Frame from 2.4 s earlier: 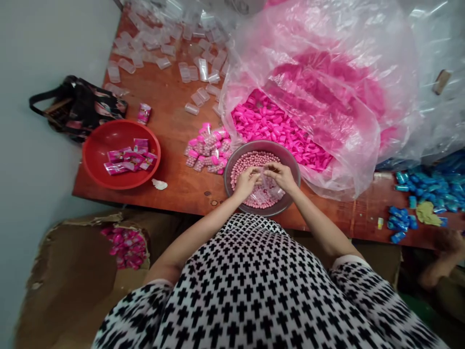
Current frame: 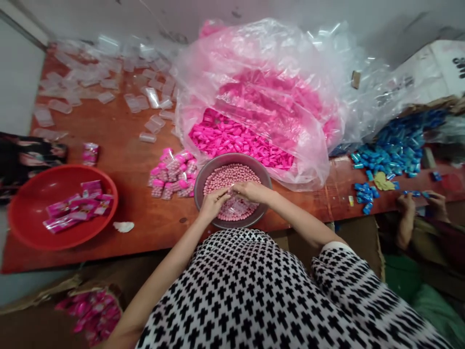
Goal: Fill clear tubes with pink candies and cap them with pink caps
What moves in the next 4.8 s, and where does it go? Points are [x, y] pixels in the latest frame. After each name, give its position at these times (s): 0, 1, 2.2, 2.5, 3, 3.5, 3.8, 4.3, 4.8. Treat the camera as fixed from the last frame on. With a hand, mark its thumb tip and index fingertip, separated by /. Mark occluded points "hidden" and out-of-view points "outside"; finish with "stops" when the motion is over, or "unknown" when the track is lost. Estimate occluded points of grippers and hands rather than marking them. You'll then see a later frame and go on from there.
clear plastic tube: [228, 194] [223, 186] [204, 180] [205, 181] [196, 173] [210, 174] [214, 180] [214, 183] [208, 180]
pink cap: hidden hidden hidden hidden [210, 123] [215, 168] [219, 177] [220, 180] [213, 174]
left hand: [230, 195]/[232, 189] [228, 185]/[228, 182] [209, 176]/[211, 174] [208, 178]/[210, 176] [200, 170]/[202, 167] [213, 174]/[216, 168] [215, 179]/[219, 174] [216, 183]/[221, 177] [210, 180]/[213, 174]
right hand: [235, 195]/[232, 193] [255, 142]/[253, 141] [214, 126]/[212, 123] [202, 137]/[201, 134] [204, 124]/[203, 122] [215, 172]/[208, 166] [219, 181]/[215, 175] [218, 187]/[220, 182] [218, 181]/[212, 163]

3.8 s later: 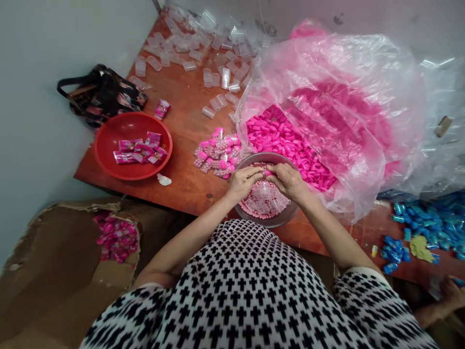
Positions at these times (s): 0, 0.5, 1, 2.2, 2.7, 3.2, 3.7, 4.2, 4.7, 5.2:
clear plastic tube: [261, 174] [261, 178] [255, 173] [241, 151] hidden hidden hidden hidden hidden hidden
pink cap: [267, 174] [269, 177] [263, 169] [249, 153] hidden hidden hidden hidden hidden hidden
clear plastic tube: hidden hidden hidden hidden [255, 194] [259, 186] [253, 193] [248, 186] [228, 185] [254, 182]
left hand: [263, 174]/[267, 171] [264, 178]/[268, 175] [259, 173]/[261, 168] [242, 156]/[244, 149] [243, 183]/[246, 176] [256, 188]/[256, 183] [254, 191]/[252, 188] [250, 182]/[243, 182] [233, 181]/[233, 180] [253, 185]/[254, 177]
right hand: [266, 177]/[263, 170] [265, 183]/[266, 178] [268, 177]/[268, 159] [270, 160]/[261, 163] [258, 195]/[252, 190] [263, 187]/[259, 182] [263, 189]/[260, 184] [251, 188]/[247, 179] [249, 185]/[245, 183] [258, 184]/[254, 181]

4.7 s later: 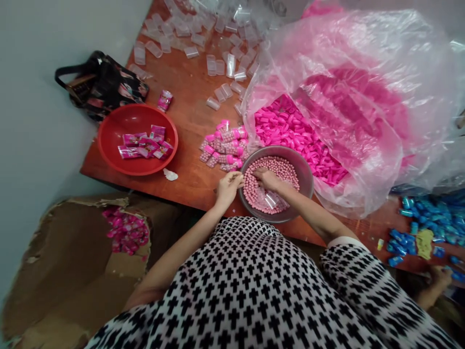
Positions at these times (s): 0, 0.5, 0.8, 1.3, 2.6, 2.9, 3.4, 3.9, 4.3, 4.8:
clear plastic tube: [238, 180] [264, 177] [262, 178] hidden [259, 176] [250, 173] [251, 167] [266, 175] [268, 182] [259, 174]
pink cap: hidden hidden hidden hidden hidden hidden [275, 126] [275, 174] [274, 181] [269, 174]
left hand: [244, 176]/[243, 175] [263, 179]/[264, 171] [268, 179]/[266, 176] unknown
right hand: [258, 180]/[253, 177] [268, 179]/[264, 176] [268, 183]/[263, 174] [263, 174]/[261, 174] [270, 180]/[271, 177] [265, 136]/[263, 134] [268, 129]/[267, 124] [276, 178]/[274, 172] [276, 184]/[275, 182] [285, 173]/[276, 169]

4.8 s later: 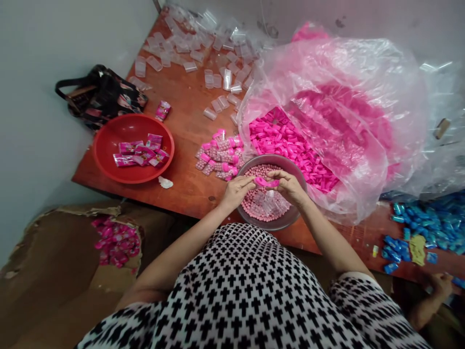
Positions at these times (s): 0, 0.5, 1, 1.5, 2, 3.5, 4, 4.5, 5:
clear plastic tube: [253, 182] [246, 194] [224, 161] hidden hidden hidden hidden hidden hidden
pink cap: [262, 182] [253, 191] [231, 151] hidden hidden hidden hidden hidden hidden
clear plastic tube: hidden hidden [271, 192] [259, 200] [259, 188] [262, 194] [247, 188] [240, 181] [248, 179]
pink cap: hidden hidden hidden hidden hidden hidden hidden [268, 143] [253, 174]
left hand: [256, 184]/[257, 179] [250, 193]/[254, 189] [232, 167]/[230, 157] [256, 200]/[258, 194] [256, 188]/[257, 189] [264, 197]/[266, 187] [251, 191]/[252, 186] [246, 183]/[247, 179] [251, 182]/[254, 175]
right hand: [277, 182]/[269, 177] [253, 188]/[249, 191] [270, 185]/[265, 183] [261, 201]/[260, 196] [262, 193]/[260, 178] [267, 199]/[262, 189] [266, 179]/[268, 174] [266, 141]/[270, 142] [258, 178]/[254, 171]

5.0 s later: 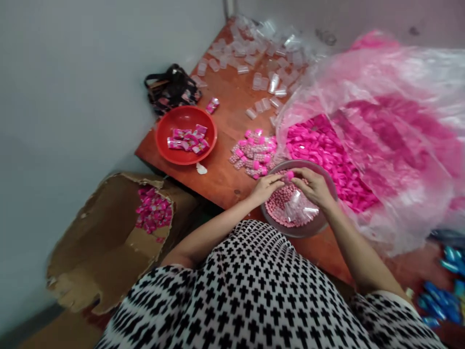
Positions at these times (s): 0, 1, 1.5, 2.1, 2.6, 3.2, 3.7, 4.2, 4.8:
clear plastic tube: [281, 179] [293, 194] [290, 199] [274, 189] hidden hidden hidden hidden hidden
pink cap: [289, 175] [304, 194] [299, 200] [282, 189] hidden hidden hidden hidden hidden
clear plastic tube: hidden hidden hidden hidden [284, 209] [283, 195] [266, 186] [293, 193] [295, 195]
left hand: [284, 183]/[287, 177] [297, 195]/[299, 190] [293, 198]/[298, 195] [276, 186]/[278, 183] [274, 186]/[276, 181] [287, 192]/[284, 192] [269, 184]/[269, 182] [293, 198]/[293, 188] [298, 199]/[298, 193]
right hand: [294, 180]/[290, 173] [307, 204]/[303, 195] [304, 199]/[291, 196] [289, 185]/[277, 187] [282, 217]/[281, 209] [287, 198]/[286, 188] [274, 193]/[274, 194] [291, 203]/[289, 190] [300, 200]/[296, 194]

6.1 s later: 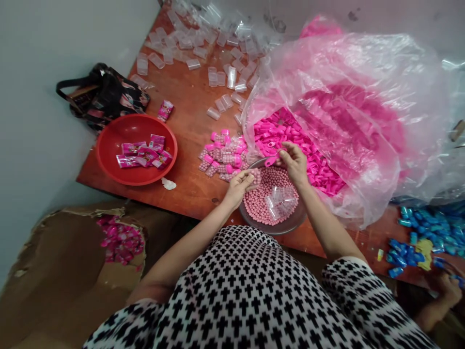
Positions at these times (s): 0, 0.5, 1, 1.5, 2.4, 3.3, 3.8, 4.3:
clear plastic tube: [253, 176] [272, 188] [274, 191] [273, 191] [271, 195] [257, 210] [255, 206] [249, 201]
pink cap: [272, 160] [280, 188] [280, 188] [283, 191] [279, 196] [265, 208] [263, 205] [257, 199]
left hand: [256, 176]/[256, 172] [275, 189]/[272, 182] [278, 193]/[277, 185] [275, 194]/[278, 186] [276, 195]/[278, 189] [262, 209]/[266, 205] [259, 204]/[261, 199] [252, 197]/[254, 190]
right hand: [280, 151]/[281, 144] [284, 189]/[284, 190] [280, 192]/[276, 180] [286, 196]/[283, 183] [282, 202]/[277, 188] [266, 205]/[261, 207] [264, 196]/[255, 202] [261, 195]/[251, 200]

